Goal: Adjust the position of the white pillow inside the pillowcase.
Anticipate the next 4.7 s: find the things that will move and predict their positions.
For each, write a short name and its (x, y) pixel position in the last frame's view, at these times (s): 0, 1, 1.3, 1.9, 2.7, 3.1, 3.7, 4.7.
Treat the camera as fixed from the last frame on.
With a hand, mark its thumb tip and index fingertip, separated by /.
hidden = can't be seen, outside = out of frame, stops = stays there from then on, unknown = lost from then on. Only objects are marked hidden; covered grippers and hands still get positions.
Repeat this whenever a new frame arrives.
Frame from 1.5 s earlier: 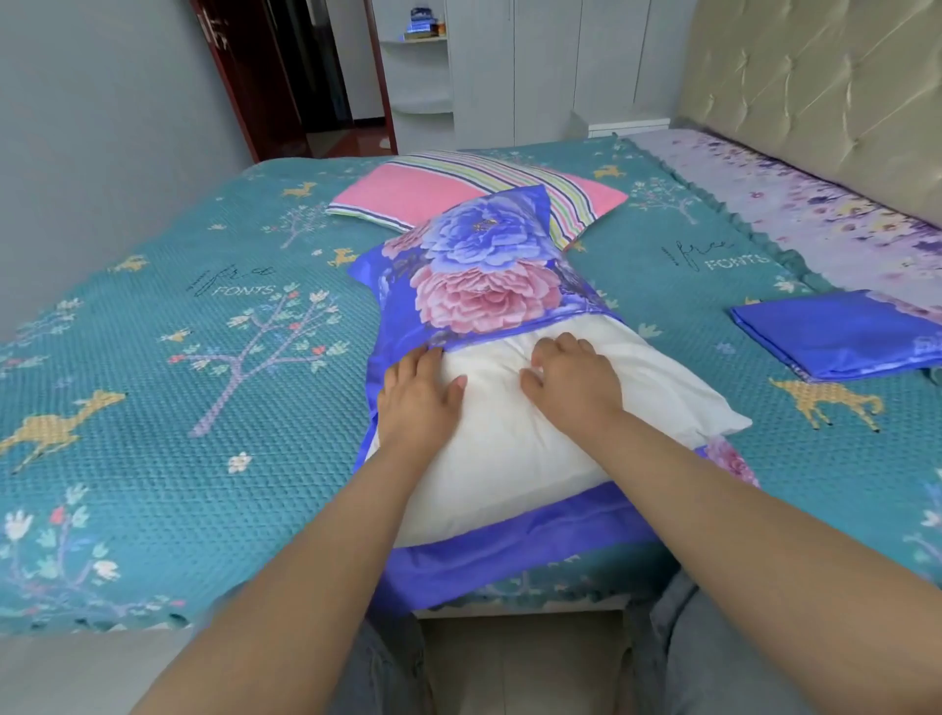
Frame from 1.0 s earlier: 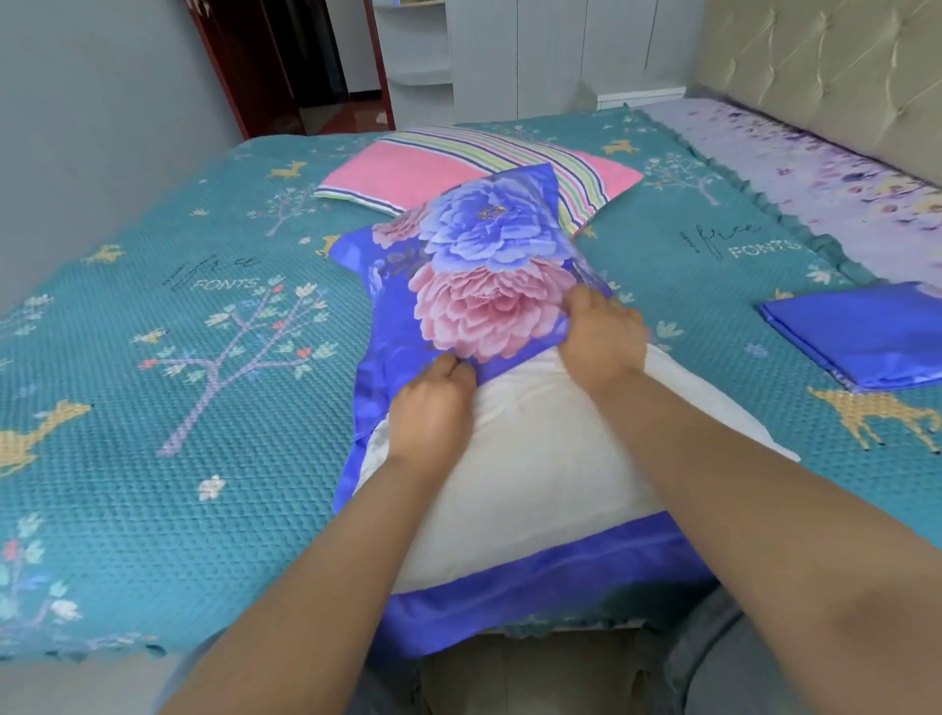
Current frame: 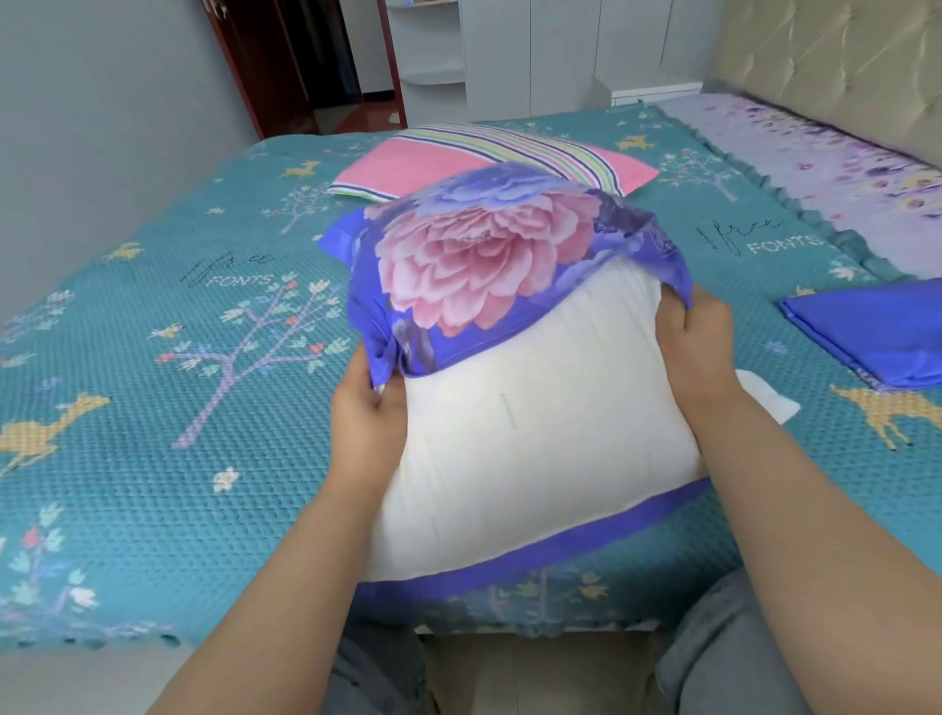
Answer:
white pillow: (537, 427) (482, 416) (497, 404) (529, 393) (562, 367) (560, 360) (548, 386) (482, 382)
blue floral pillowcase: (493, 273) (408, 310) (391, 313) (392, 326) (422, 322) (434, 323) (439, 325) (423, 341)
left hand: (393, 366)/(403, 342) (378, 442)/(327, 407) (358, 452)/(337, 475) (391, 496)/(400, 402) (466, 352)/(438, 366) (475, 384)/(480, 352) (522, 362)/(497, 340) (490, 394)/(469, 359)
right hand: (666, 290)/(672, 318) (647, 369)/(656, 349) (426, 580)/(386, 457) (419, 479)/(421, 426) (462, 446)/(468, 357) (494, 368)/(485, 351) (615, 342)/(633, 397) (490, 388)/(459, 334)

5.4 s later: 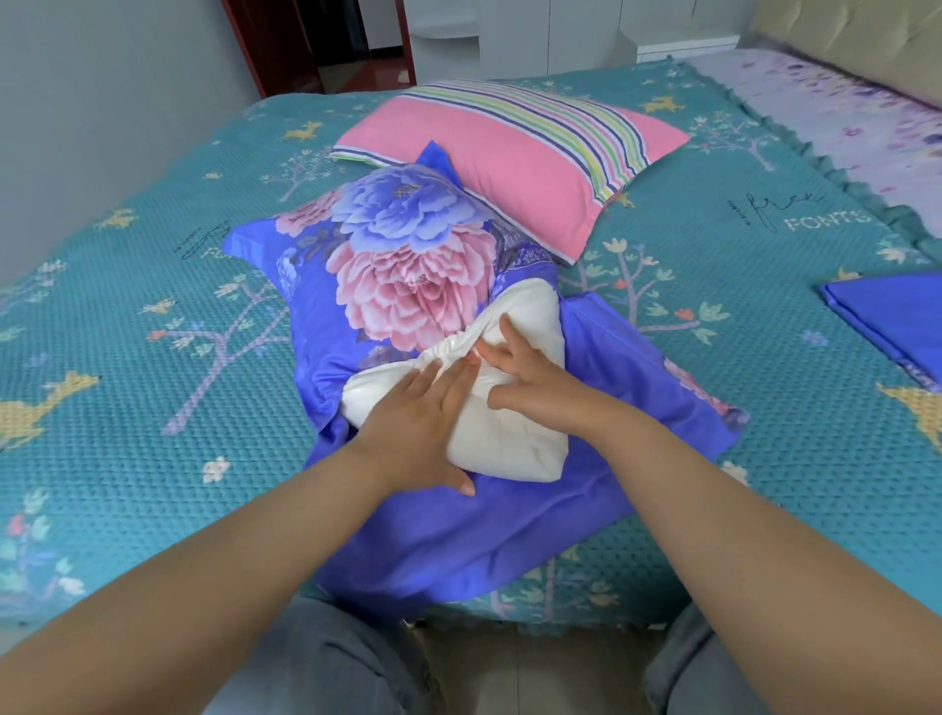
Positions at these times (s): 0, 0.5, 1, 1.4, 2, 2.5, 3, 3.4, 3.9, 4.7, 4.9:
white pillow: (483, 391) (485, 350) (449, 316) (428, 301) (446, 316) (451, 310) (460, 315) (441, 311) (468, 329) (504, 311) (493, 333)
blue floral pillowcase: (419, 332) (430, 328) (428, 409) (418, 401) (427, 407) (367, 306) (376, 327) (374, 338) (389, 325) (423, 351) (432, 377)
left hand: (477, 487)/(468, 356) (473, 381)/(458, 351) (430, 337)/(418, 314) (409, 305)/(394, 296) (440, 324)/(409, 299) (449, 346)/(413, 316) (458, 369)/(447, 341) (444, 387)/(448, 388) (489, 439)/(458, 426) (382, 364)/(377, 370) (420, 379)/(444, 363)
right hand: (488, 398)/(488, 319) (540, 316)/(531, 305) (425, 421)/(436, 370) (442, 385)/(443, 363) (535, 460)/(515, 414) (500, 377)/(487, 369) (506, 342)/(477, 332) (478, 337)/(445, 330) (521, 414)/(527, 389) (512, 384)/(547, 362) (488, 376)/(514, 383)

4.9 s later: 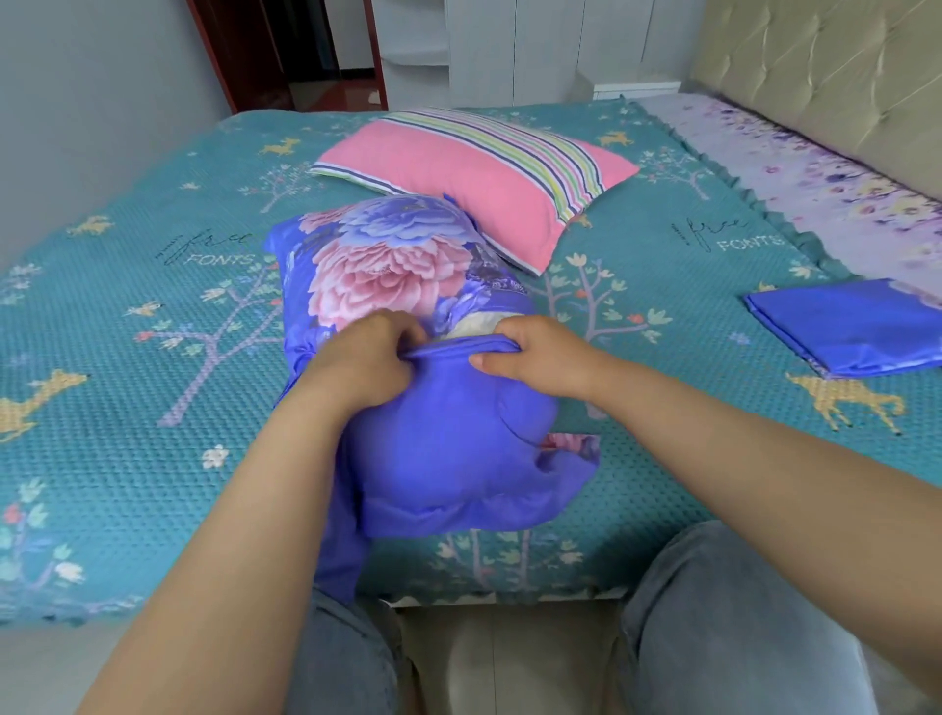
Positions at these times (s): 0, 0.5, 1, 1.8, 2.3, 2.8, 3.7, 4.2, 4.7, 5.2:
white pillow: (478, 324) (494, 325) (476, 337) (503, 345) (530, 335) (508, 387) (410, 384) (428, 396) hidden hidden
blue floral pillowcase: (427, 361) (435, 323) (455, 323) (486, 337) (490, 390) (485, 365) (461, 360) (474, 379) stops
left hand: (415, 364)/(436, 350) (469, 365)/(475, 325) (566, 405)/(536, 339) (573, 419)/(541, 381) (520, 363)/(498, 374) (563, 474)/(560, 461) (504, 407)/(500, 393) (555, 421)/(535, 427) (444, 336)/(422, 321) (565, 441)/(544, 415)
right hand: (474, 360)/(497, 363) (541, 424)/(537, 416) (629, 374)/(643, 395) (575, 395)/(562, 370) (544, 424)/(532, 361) (591, 467)/(569, 438) (541, 417)/(583, 413) (552, 425)/(579, 420) (557, 343)/(563, 339) (589, 412)/(608, 400)

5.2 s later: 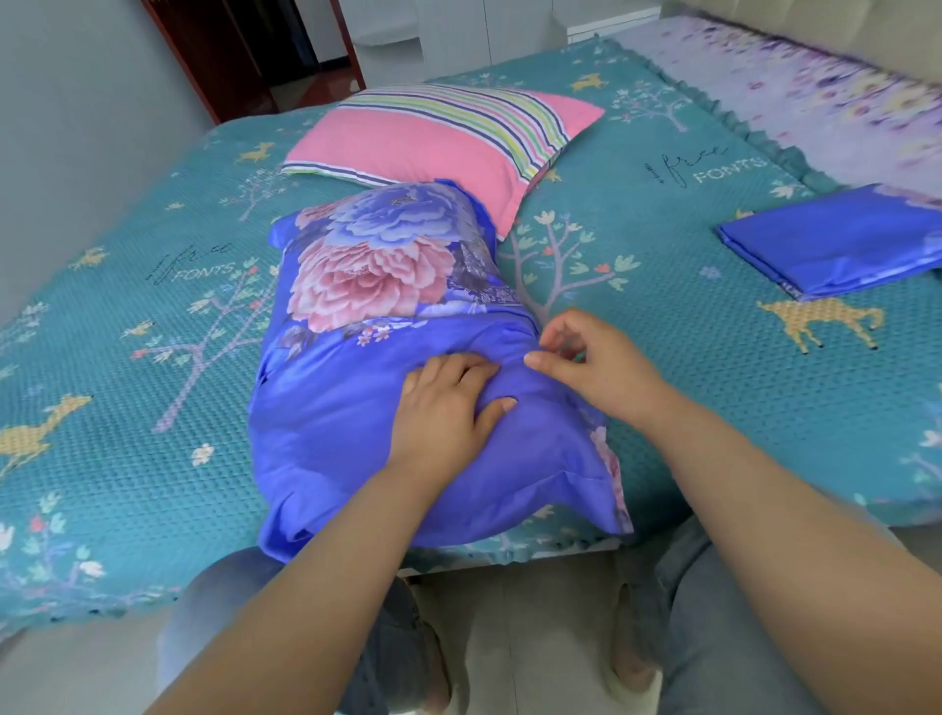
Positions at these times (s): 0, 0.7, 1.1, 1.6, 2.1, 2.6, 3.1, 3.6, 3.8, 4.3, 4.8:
blue floral pillowcase: (412, 351) (402, 362) (400, 364) (377, 361) (405, 361) (388, 358) (436, 322) (431, 326) (425, 322) stops
left hand: (505, 398)/(489, 376) (482, 389)/(477, 397) (467, 399)/(473, 406) (475, 374)/(476, 383) (464, 373)/(454, 371) (463, 403)/(454, 373) (411, 392)/(407, 368) (453, 455)/(425, 431) (435, 421)/(416, 415) (430, 391)/(419, 402) (421, 370)/(417, 382)
right hand: (522, 366)/(541, 352) (529, 418)/(542, 424) (500, 444)/(486, 427) (465, 503)/(467, 422) (560, 501)/(571, 460) (483, 423)/(497, 398) (546, 319)/(564, 286) (469, 427)/(469, 408) (465, 408)/(463, 409) (467, 379)/(477, 397) (451, 389)/(466, 391)

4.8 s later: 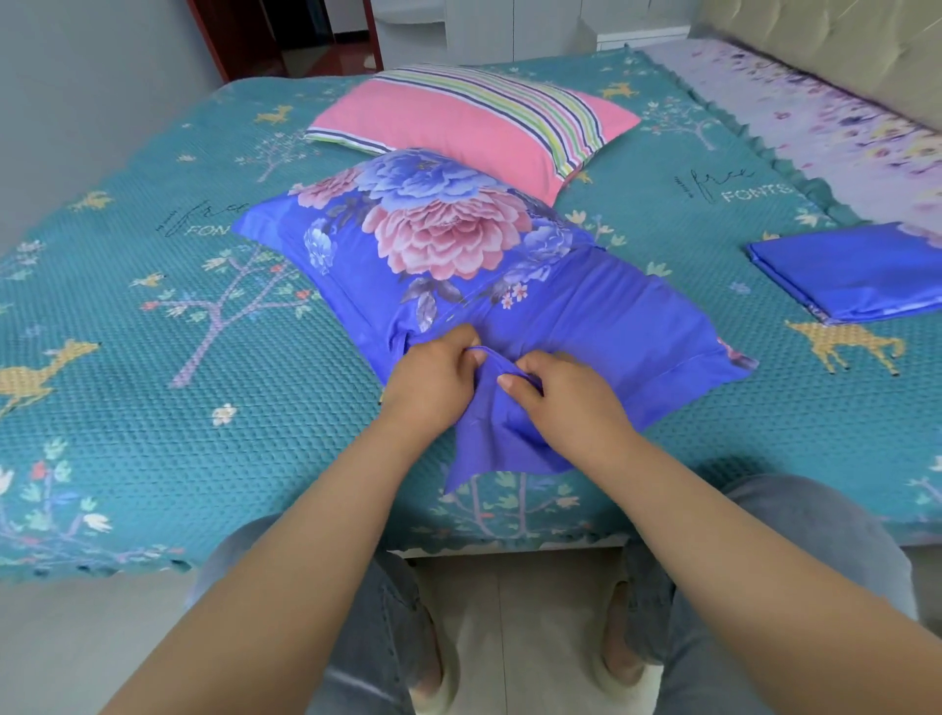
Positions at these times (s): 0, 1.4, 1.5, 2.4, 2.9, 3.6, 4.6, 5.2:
blue floral pillowcase: (486, 295) (485, 312) (483, 313) (469, 315) (472, 317) (406, 339) (414, 320) (417, 321)
left hand: (475, 349)/(471, 361) (464, 499)/(473, 493) (466, 495)/(471, 493) (464, 529)/(480, 501) (416, 418)/(432, 435) (282, 376)/(259, 356) (313, 282)/(311, 268) (401, 307)/(404, 300)
right hand: (507, 370)/(517, 375) (501, 362)/(497, 331) (495, 362)/(496, 328) (479, 300)/(482, 296) (471, 345)/(484, 319) (440, 284)/(456, 269) (473, 271)/(478, 255) (464, 274)/(451, 268)

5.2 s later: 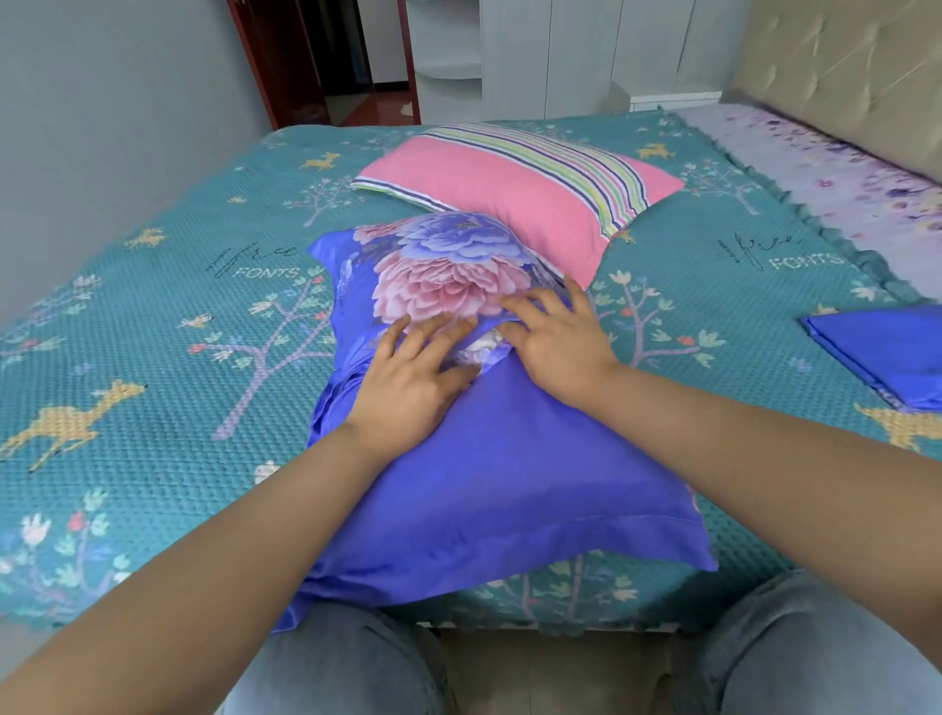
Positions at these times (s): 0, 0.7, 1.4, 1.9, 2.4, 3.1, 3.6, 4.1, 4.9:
left hand: (462, 378)/(462, 369) (436, 328)/(422, 332) (437, 317)/(424, 321) (358, 354)/(343, 352) (344, 347)/(346, 331) (386, 340)/(395, 337) (337, 400)/(336, 391) (402, 366)/(410, 355) (352, 362)/(352, 410)
right hand: (524, 345)/(510, 337) (488, 330)/(491, 319) (545, 332)/(532, 322) (565, 297)/(559, 293) (556, 315)/(536, 298) (571, 314)/(563, 295) (606, 350)/(612, 352) (583, 349)/(577, 331) (517, 335)/(525, 299)

